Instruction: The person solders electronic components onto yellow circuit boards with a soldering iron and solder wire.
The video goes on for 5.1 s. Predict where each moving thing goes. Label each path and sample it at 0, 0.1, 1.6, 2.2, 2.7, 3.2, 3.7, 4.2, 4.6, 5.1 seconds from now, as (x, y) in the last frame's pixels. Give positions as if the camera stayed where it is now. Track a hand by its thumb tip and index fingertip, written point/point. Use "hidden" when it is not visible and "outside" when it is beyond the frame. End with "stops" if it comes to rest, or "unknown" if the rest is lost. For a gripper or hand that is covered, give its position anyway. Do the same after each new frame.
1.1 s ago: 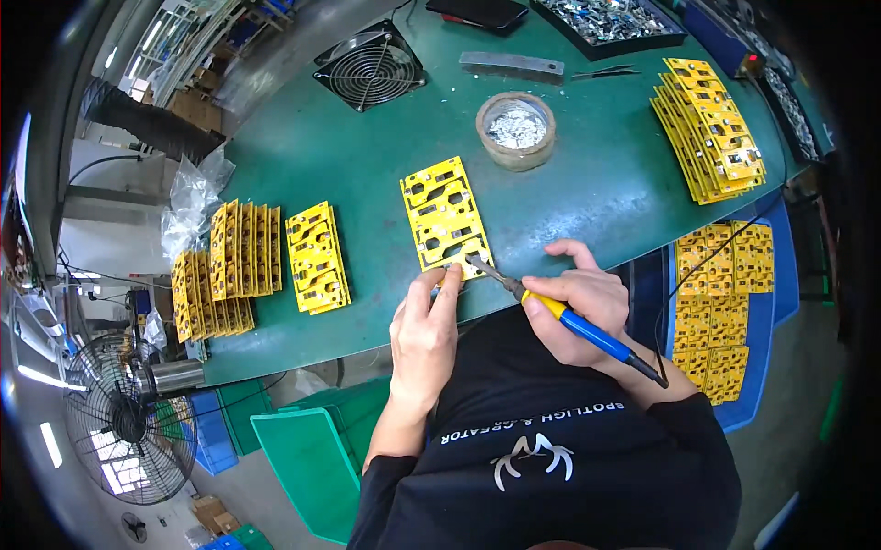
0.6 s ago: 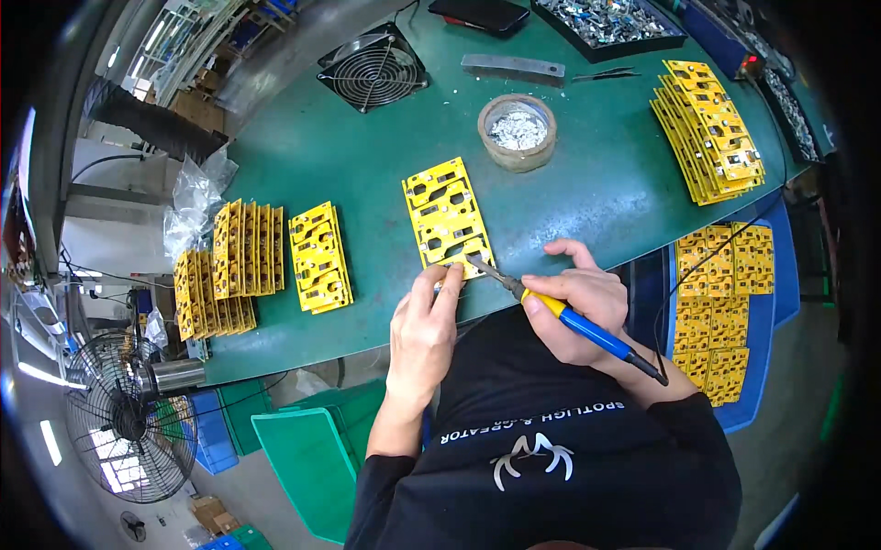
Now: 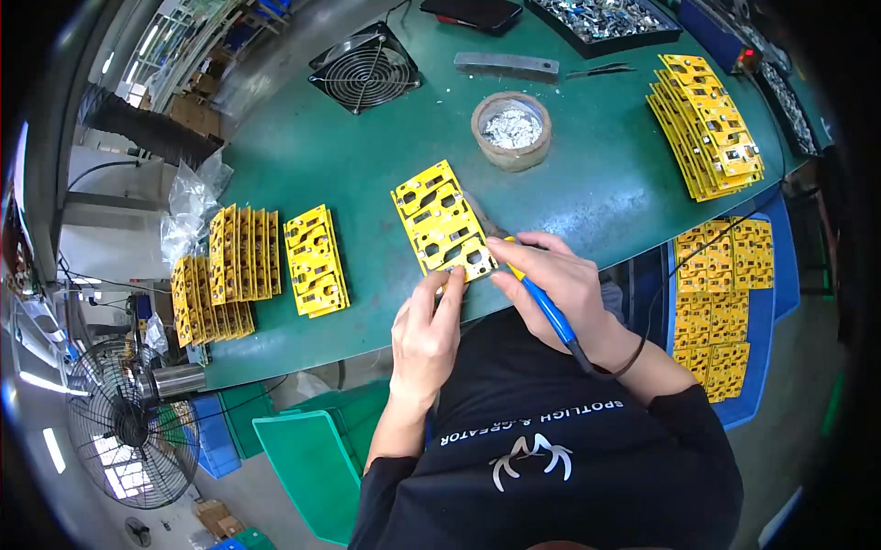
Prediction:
blue and yellow soldering iron: (534, 290) (531, 289) (565, 309) (561, 325) (556, 328) (553, 328) (555, 331) (563, 318) (577, 300) (581, 216)
yellow circuit board panel: (443, 223) (442, 223) (440, 225) (440, 224) (439, 225) (439, 224) (438, 223) (438, 222) (440, 229) (449, 246)
left hand: (454, 296)/(458, 268) (448, 304)/(458, 268) (451, 296)/(448, 288) (463, 294)/(456, 284) (464, 294)/(459, 281) (453, 291)/(453, 271) (450, 290)/(453, 269) (444, 298)/(450, 268) (462, 297)/(462, 277) (454, 304)/(452, 289)
right hand: (498, 279)/(496, 246) (496, 279)/(492, 244) (528, 294)/(527, 272) (519, 309)/(519, 299) (514, 313)/(513, 300) (513, 312)/(513, 302) (514, 313)/(515, 301) (528, 300)/(522, 289) (545, 281)/(540, 264) (551, 204)/(555, 172)

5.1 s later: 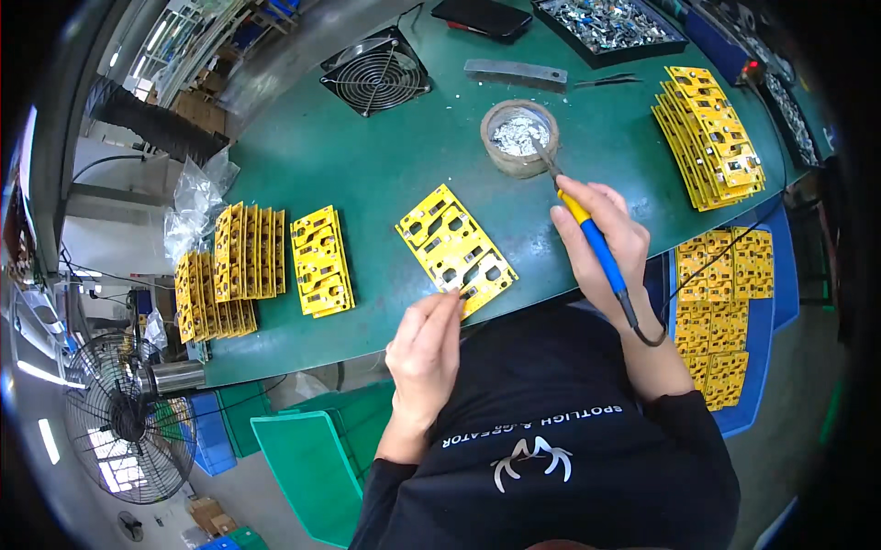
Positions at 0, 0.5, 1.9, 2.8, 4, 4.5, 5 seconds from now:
blue and yellow soldering iron: (586, 224) (541, 288) (537, 287) (544, 286) (542, 287) (569, 280) (575, 285)
yellow circuit board panel: (456, 250) (458, 253) (462, 263) (462, 274) (465, 271) (485, 257) (484, 259)
left hand: (459, 308)/(458, 293) (451, 306)/(447, 286) (473, 311)/(470, 295) (481, 317)/(481, 303) (484, 316)/(482, 303) (483, 320)/(479, 303) (476, 315)/(467, 293)
right hand: (557, 212)/(562, 180) (502, 289)/(509, 246) (492, 320)/(505, 242) (497, 322)/(510, 247) (498, 324)/(507, 247) (513, 313)/(536, 240) (518, 316)/(540, 242)

